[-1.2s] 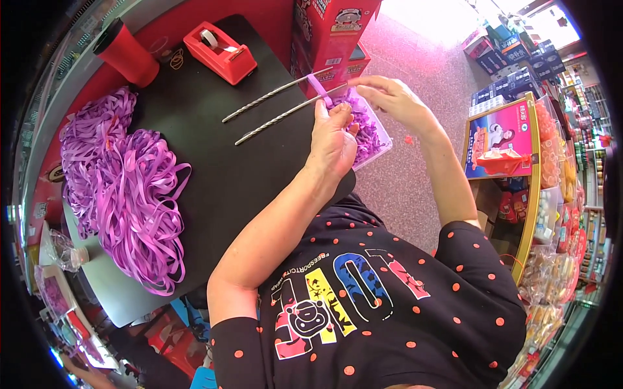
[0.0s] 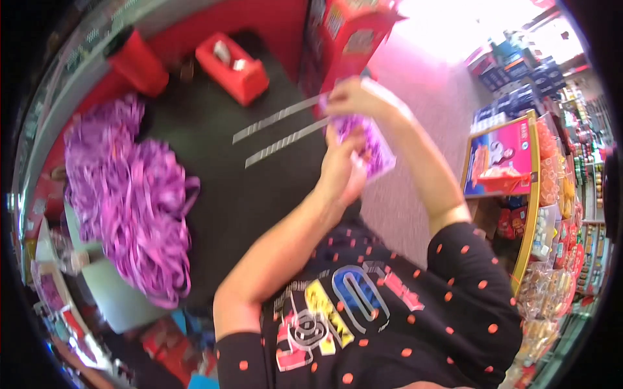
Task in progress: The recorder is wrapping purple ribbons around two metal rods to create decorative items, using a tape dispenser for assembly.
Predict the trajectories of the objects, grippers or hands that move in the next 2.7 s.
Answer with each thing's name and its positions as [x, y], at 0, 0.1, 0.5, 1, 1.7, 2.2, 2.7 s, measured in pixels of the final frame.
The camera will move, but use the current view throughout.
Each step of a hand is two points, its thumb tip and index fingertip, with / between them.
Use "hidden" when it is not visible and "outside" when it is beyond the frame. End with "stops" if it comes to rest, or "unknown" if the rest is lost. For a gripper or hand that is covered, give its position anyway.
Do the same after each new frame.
purple ribbon strip: [324, 104] [327, 110] [332, 114] stops
left hand: [366, 140]/[341, 109] [365, 143]/[340, 112] [363, 144]/[338, 120] [362, 148]/[338, 124] [365, 145]/[341, 116] [360, 142]/[343, 113] [359, 142]/[343, 119]
right hand: [331, 111]/[336, 101] [334, 111]/[336, 106] [326, 114]/[310, 113] [333, 111]/[324, 117] [344, 103]/[336, 112] [340, 104]/[337, 111] [326, 118]/[319, 127]

